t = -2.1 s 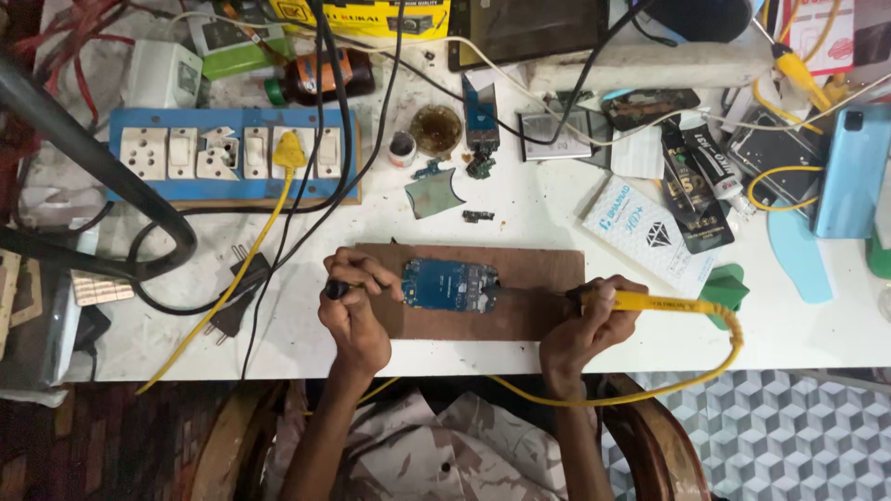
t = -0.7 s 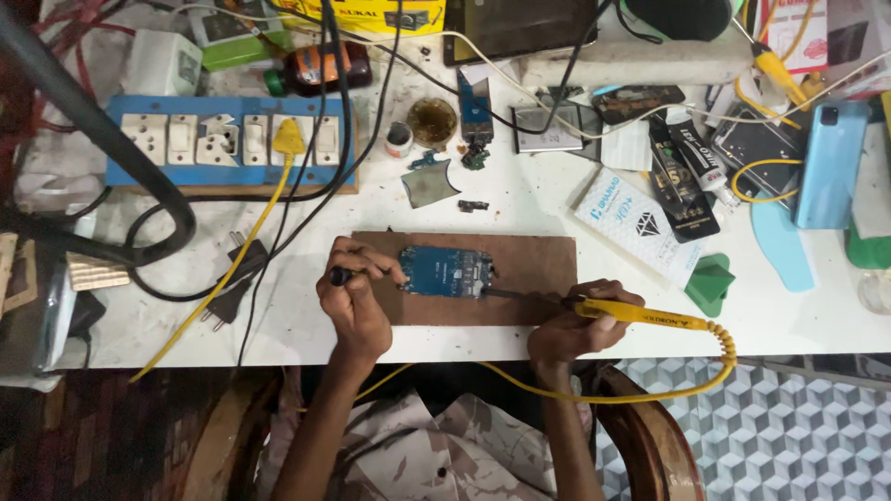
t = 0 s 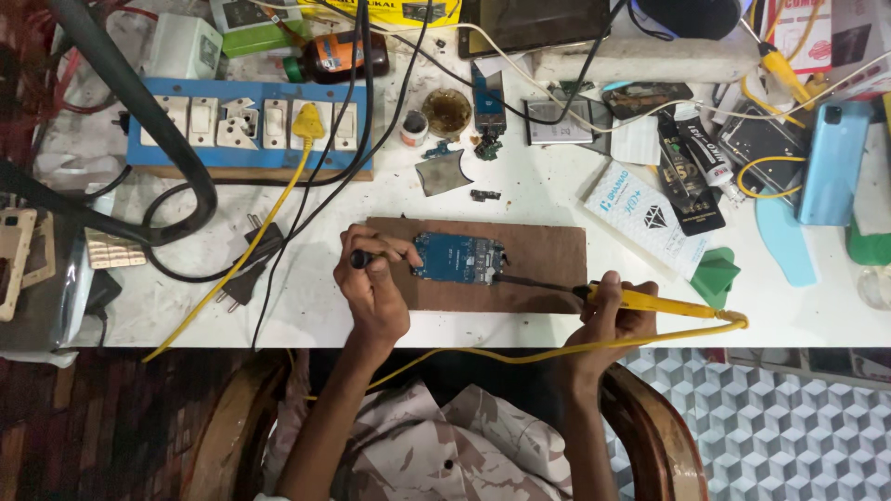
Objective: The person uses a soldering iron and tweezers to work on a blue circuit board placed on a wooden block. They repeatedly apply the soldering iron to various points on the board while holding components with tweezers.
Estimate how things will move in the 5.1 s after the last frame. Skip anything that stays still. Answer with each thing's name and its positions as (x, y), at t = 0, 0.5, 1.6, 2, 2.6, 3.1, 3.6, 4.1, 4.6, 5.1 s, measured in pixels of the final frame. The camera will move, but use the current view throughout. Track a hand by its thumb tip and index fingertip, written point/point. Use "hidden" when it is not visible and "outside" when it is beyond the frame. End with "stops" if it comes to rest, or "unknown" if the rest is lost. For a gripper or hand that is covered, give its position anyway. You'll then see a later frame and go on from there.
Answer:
yellow soldering iron: (613, 296) (612, 281) (532, 132) (518, 139) (612, 177) (655, 244) (644, 259) (628, 265) (632, 264) (615, 259)
black-handled tweezers tool: (369, 259) (370, 265) (340, 247) (392, 215) (442, 192) (480, 184) (387, 207) (400, 244) (382, 235) (371, 238)
blue circuit board: (457, 259) (457, 259) (457, 259) (460, 248) (471, 249) (485, 247) (474, 253) (464, 249) stops
left hand: (379, 259)/(391, 258) (381, 255)/(392, 264) (341, 243)/(363, 249) (400, 214)/(417, 223) (453, 192)/(462, 208) (480, 185)/(492, 198) (388, 199)/(398, 215) (413, 242)/(422, 249) (398, 225)/(404, 238) (384, 229)/(397, 236)
right hand: (613, 276)/(612, 302) (613, 259)/(601, 292) (519, 136)/(526, 126) (500, 142)/(509, 124) (615, 173)/(599, 170) (679, 255)/(655, 245) (680, 276)/(650, 258) (661, 278)/(638, 265) (667, 268)/(633, 259) (641, 244)/(613, 251)

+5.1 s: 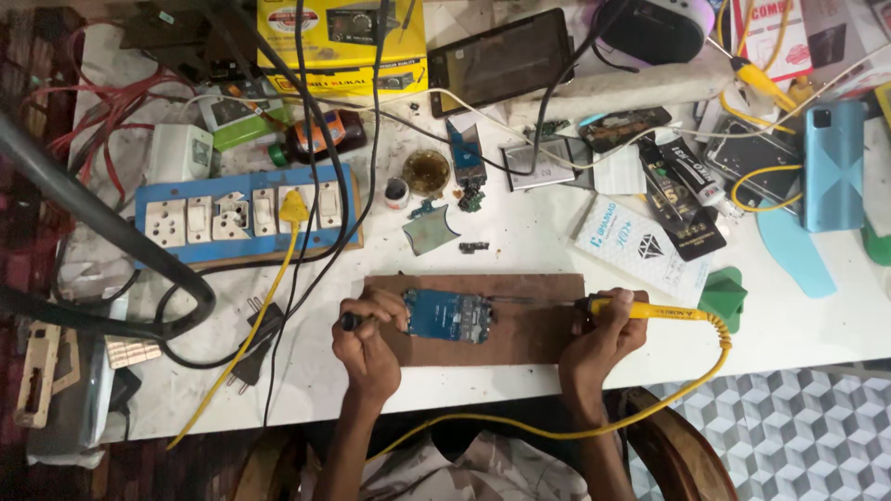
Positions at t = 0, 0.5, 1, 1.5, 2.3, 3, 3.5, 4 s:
yellow soldering iron: (607, 308) (591, 294) (587, 261) (548, 259) (557, 299) (562, 311) (569, 326) (627, 334)
black-handled tweezers tool: (356, 321) (362, 326) (376, 324) (407, 331) (422, 355) (372, 316) (351, 304) (351, 287)
left hand: (367, 313)/(383, 315) (370, 322)/(387, 319) (380, 317)/(395, 319) (396, 339)/(416, 310) (404, 346)/(424, 296) (385, 319)/(348, 268) (359, 302)/(372, 296) (358, 292)/(374, 281)
right hand: (630, 291)/(605, 299) (608, 280)/(591, 295) (587, 243)/(576, 263) (518, 265)/(534, 261) (540, 287)/(541, 287) (541, 300)/(545, 300) (548, 308)/(550, 311) (655, 332)/(630, 325)

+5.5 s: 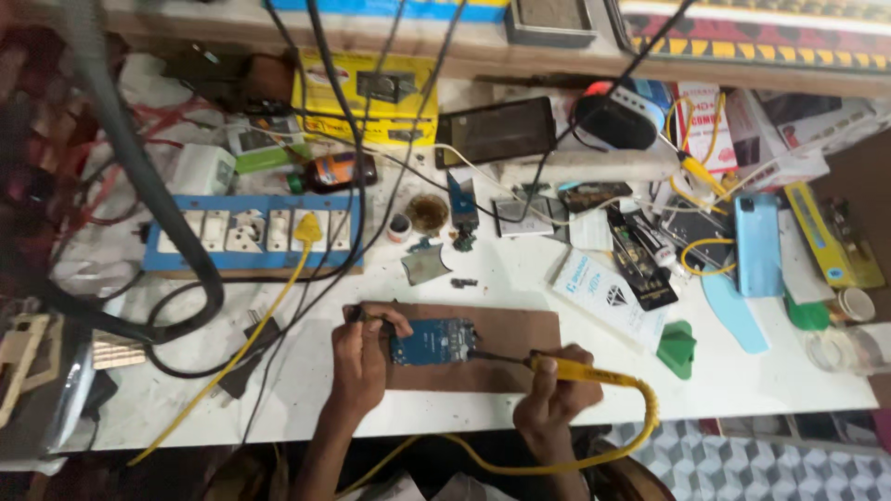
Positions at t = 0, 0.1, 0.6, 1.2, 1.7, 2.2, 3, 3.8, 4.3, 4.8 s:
yellow soldering iron: (554, 366) (554, 359) (531, 261) (475, 254) (461, 256) (575, 343) (567, 374) (538, 383) (562, 355) (561, 356)
right hand: (549, 355)/(543, 355) (551, 348)/(548, 353) (528, 270)/(539, 263) (473, 261)/(474, 244) (460, 266)/(457, 244) (612, 339)/(587, 342) (595, 365)/(583, 366) (537, 374)/(538, 378) (582, 343)/(572, 345) (576, 338)/(562, 346)

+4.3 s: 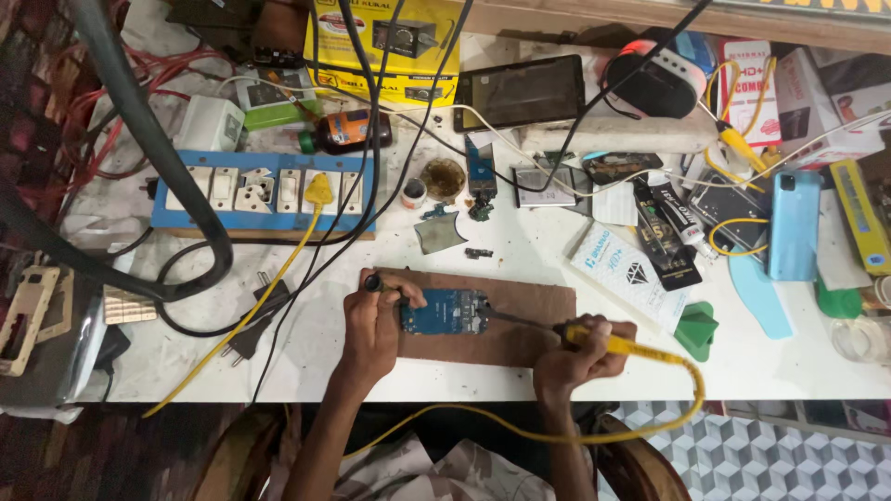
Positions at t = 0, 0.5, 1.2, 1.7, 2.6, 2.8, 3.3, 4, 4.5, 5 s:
yellow soldering iron: (585, 335) (585, 336) (573, 302) (580, 307) (592, 327) (606, 308) (493, 193) (499, 198) (493, 195) (619, 316)
right hand: (608, 325)/(596, 326) (602, 319)/(585, 326) (577, 284)/(573, 296) (583, 296)/(574, 303) (598, 309)/(580, 324) (614, 297)/(601, 307) (480, 196)/(488, 177) (482, 195)/(490, 187) (476, 198)/(485, 186) (655, 317)/(625, 323)

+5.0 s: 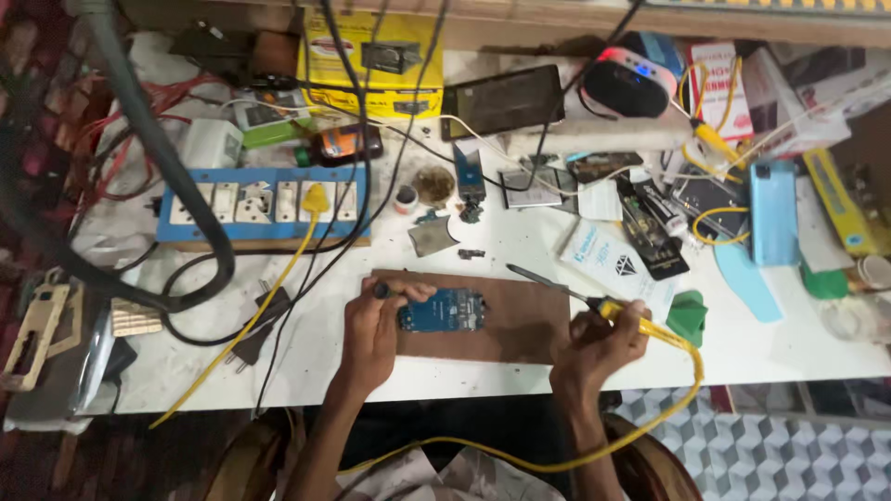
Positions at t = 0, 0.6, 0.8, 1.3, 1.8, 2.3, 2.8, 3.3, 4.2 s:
yellow soldering iron: (610, 309) (610, 319) (614, 319) (623, 323) (621, 316) (621, 311) (599, 300) (595, 313) (595, 316)
black-handled tweezers tool: (386, 291) (391, 331) (430, 366) (517, 305) (439, 314) (434, 286) (384, 252) (384, 271) (394, 269)
blue circuit board: (441, 310) (445, 310) (472, 312) (510, 322) (452, 313) (459, 300) (448, 299) stops
left hand: (396, 289)/(415, 291) (390, 325)/(413, 311) (431, 352)/(449, 343) (495, 312)/(523, 289) (424, 332)/(439, 301) (446, 295)/(442, 280) (384, 256)/(399, 256) (388, 261)/(402, 267) (394, 270)/(417, 273)
right hand: (643, 307)/(616, 316) (638, 316)/(609, 321) (638, 318)/(607, 324) (645, 320)/(619, 333) (651, 320)/(619, 328) (656, 310)/(626, 321) (628, 298)/(605, 308) (623, 308)/(598, 319) (625, 309)/(605, 320)

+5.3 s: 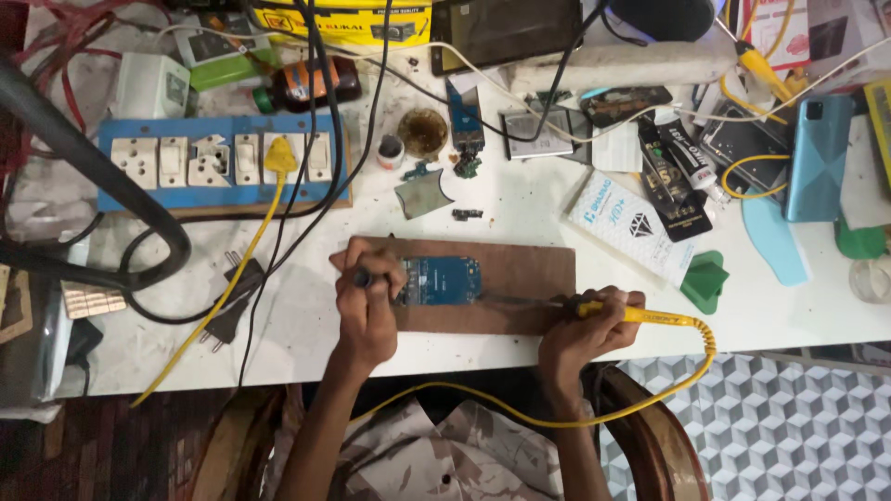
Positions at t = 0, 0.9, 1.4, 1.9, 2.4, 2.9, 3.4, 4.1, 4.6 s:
yellow soldering iron: (596, 310) (596, 309) (602, 290) (595, 282) (596, 273) (594, 277) (590, 280) (581, 276) (588, 280)
black-handled tweezers tool: (366, 278) (353, 278) (351, 289) (354, 291) (354, 279) (354, 277) (356, 281) (354, 280) (361, 285)
right hand: (623, 295)/(612, 299) (624, 295)/(604, 304) (626, 279)/(601, 291) (620, 267)/(595, 281) (619, 259)/(594, 269) (617, 261)/(596, 277) (612, 265)/(593, 278) (607, 259)/(586, 274) (614, 263)/(593, 280)

